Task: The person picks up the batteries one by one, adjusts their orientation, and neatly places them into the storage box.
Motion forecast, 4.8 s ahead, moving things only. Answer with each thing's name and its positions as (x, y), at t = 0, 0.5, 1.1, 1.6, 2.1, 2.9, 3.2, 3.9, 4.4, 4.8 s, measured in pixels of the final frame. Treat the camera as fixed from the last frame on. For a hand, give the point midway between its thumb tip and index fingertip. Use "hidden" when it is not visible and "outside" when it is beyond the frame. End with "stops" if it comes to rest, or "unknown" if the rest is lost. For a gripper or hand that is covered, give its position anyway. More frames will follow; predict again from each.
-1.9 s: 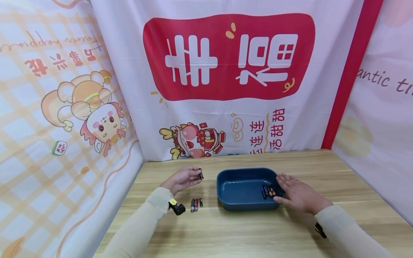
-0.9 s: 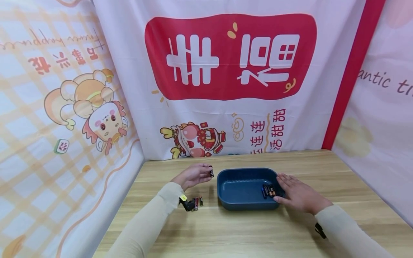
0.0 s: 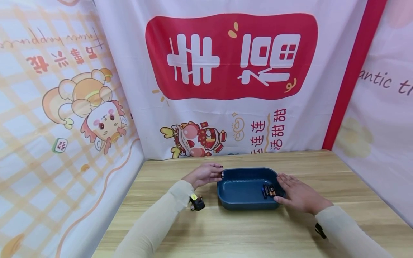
black battery: (222, 173) (228, 175) (237, 176) (244, 179) (247, 174) (250, 179) (253, 182) (256, 187) (259, 190) (260, 192)
left hand: (220, 168) (226, 170) (234, 172) (242, 174) (244, 170) (247, 175) (250, 177) (254, 183) (257, 186) (257, 187)

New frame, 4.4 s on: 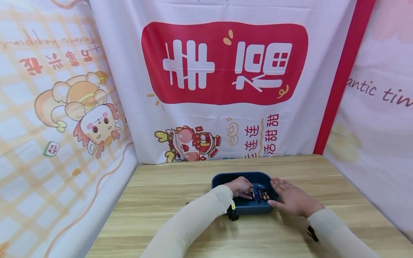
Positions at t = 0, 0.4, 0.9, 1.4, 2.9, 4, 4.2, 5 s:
left hand: (251, 189) (251, 190) (249, 190) (249, 190) (225, 183) (201, 188) (196, 191) (181, 201)

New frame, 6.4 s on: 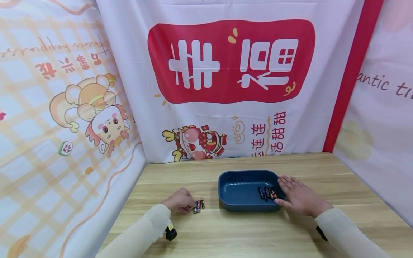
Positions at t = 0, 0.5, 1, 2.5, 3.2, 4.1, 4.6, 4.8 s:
dark battery with silver end: (196, 207) (192, 207) (192, 205) (206, 180) (216, 175) (233, 176) (237, 178) (241, 179)
left hand: (191, 205) (191, 205) (191, 204) (204, 178) (214, 173) (230, 173) (235, 175) (238, 178)

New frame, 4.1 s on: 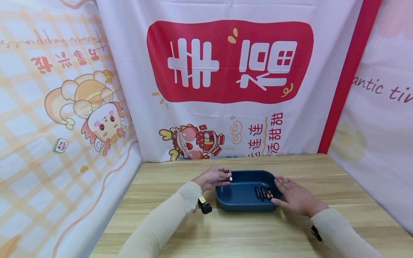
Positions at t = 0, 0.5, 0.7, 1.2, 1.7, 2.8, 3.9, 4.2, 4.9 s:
dark battery with silver end: (230, 176) (235, 178) (238, 179) (243, 182) (248, 186) (254, 192) stops
left hand: (228, 172) (232, 175) (236, 177) (241, 180) (246, 184) (252, 190) (252, 192) (252, 192) (246, 186)

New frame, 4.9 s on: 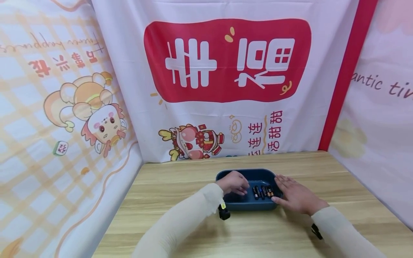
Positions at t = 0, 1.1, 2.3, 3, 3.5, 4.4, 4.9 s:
red battery: hidden (195, 204) (195, 204) (195, 205) (195, 205) (198, 192) (202, 188)
left hand: (245, 185) (213, 179) (189, 199) (193, 202) (193, 204) (195, 190) (200, 185)

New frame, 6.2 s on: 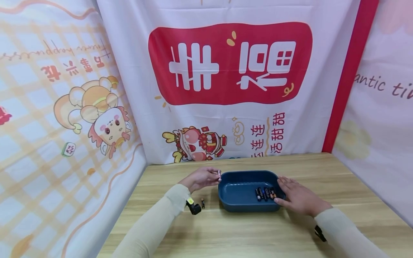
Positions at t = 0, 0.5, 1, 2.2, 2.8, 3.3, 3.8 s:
red battery: (220, 176) (228, 174) (235, 175) (248, 188) (251, 191) (252, 193) (254, 194)
left hand: (217, 174) (226, 172) (232, 172) (246, 186) (249, 190) stops

